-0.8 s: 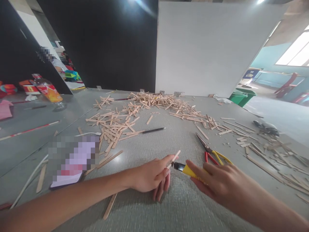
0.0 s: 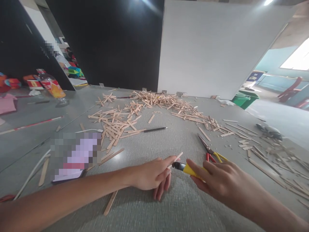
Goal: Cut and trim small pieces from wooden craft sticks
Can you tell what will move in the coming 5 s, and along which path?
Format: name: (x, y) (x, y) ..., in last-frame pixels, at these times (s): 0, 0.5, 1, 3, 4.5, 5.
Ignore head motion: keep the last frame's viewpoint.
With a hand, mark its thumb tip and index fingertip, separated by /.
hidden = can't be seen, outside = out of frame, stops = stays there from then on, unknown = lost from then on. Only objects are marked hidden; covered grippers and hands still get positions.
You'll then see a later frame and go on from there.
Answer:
yellow utility knife: (190, 171) (192, 173) (195, 181) (174, 148) stops
red and yellow handled scissors: (210, 151) (210, 151) (210, 151) (210, 153) (198, 191) (187, 174)
wooden craft stick: (175, 160) (174, 162) (173, 174) (176, 167) (198, 150) (189, 144)
left hand: (174, 172)/(181, 158) (181, 174)/(181, 169) (181, 176)/(182, 172) (188, 177)/(189, 175) (186, 155)/(199, 191) (176, 150)/(178, 179)
right hand: (195, 175)/(188, 162) (198, 181)/(189, 164) (202, 185)/(190, 169) (214, 160)/(220, 168) unknown

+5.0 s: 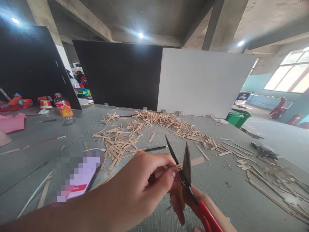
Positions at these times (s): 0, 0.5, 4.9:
left hand: (179, 169)/(181, 194) (177, 173)/(180, 193) (180, 169)/(181, 187)
right hand: (196, 231)/(163, 192) (180, 204)/(169, 198) (178, 195)/(172, 208)

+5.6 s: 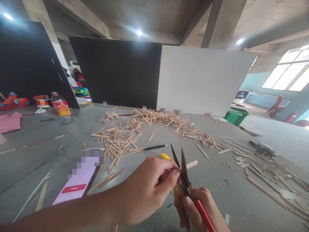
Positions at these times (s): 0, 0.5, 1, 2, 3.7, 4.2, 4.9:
red and yellow handled scissors: (187, 189) (181, 190) (176, 190) (180, 205) stops
wooden craft stick: (185, 167) (186, 168) (164, 132) (187, 165) (188, 185) (188, 183) (191, 178)
left hand: (184, 172)/(183, 190) (184, 174)/(183, 195) (162, 136)/(163, 154) (176, 163)/(186, 166) (180, 185)/(190, 179) (181, 189)/(191, 179) (181, 182)/(194, 176)

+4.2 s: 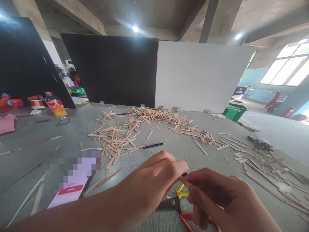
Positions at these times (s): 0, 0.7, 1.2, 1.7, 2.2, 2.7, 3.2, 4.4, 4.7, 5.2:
wooden craft stick: (184, 181) (187, 177) (189, 181) (188, 183) (188, 181) (187, 182) (187, 181) (186, 190) (184, 191) (182, 187)
left hand: (177, 188)/(187, 178) (176, 181)/(189, 175) (189, 181)/(191, 188) (195, 184)/(191, 189) (190, 175)/(190, 199) (183, 185)/(187, 196) unknown

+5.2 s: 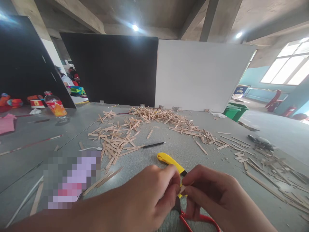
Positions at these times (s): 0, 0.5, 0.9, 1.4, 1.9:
wooden craft stick: (182, 188) (181, 189) (184, 185) (179, 190) (181, 180)
left hand: (178, 190)/(175, 199) (174, 178)/(173, 189) (181, 187)/(179, 197) (168, 196)/(171, 199) (170, 187)/(173, 195)
right hand: (178, 187)/(182, 193) (182, 187)/(186, 195) (180, 184)/(184, 195) (182, 192)/(182, 203) (189, 180)/(186, 184)

